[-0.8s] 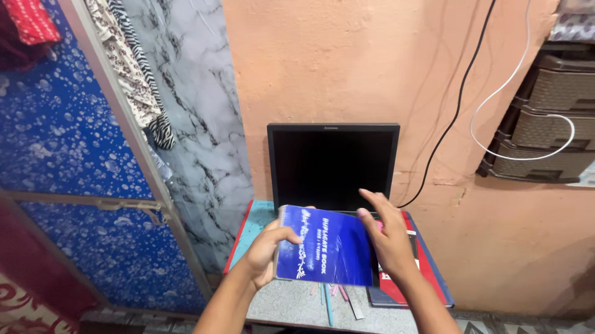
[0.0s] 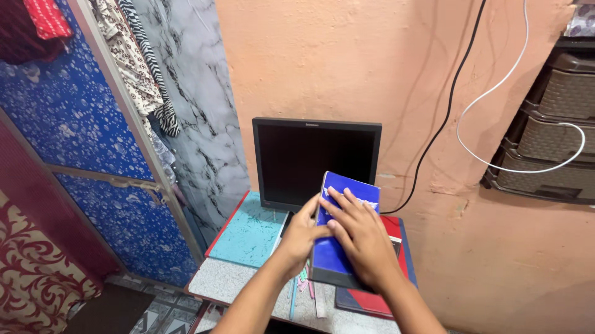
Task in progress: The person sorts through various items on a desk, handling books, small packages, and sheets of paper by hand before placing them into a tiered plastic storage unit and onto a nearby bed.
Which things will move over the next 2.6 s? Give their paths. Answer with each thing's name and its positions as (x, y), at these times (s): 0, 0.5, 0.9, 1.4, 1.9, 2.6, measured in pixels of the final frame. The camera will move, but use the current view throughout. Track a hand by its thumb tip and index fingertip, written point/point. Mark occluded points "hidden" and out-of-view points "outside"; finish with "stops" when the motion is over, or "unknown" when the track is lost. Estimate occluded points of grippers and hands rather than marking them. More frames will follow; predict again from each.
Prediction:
blue duplicate book: (342, 227) (285, 216) (190, 231) outside outside outside
left hand: (335, 229)/(330, 195) (277, 215)/(271, 200) (173, 235)/(178, 222) outside outside outside
right hand: (332, 225)/(326, 201) (298, 227)/(307, 210) (206, 236)/(218, 215) outside/(43, 316) outside outside

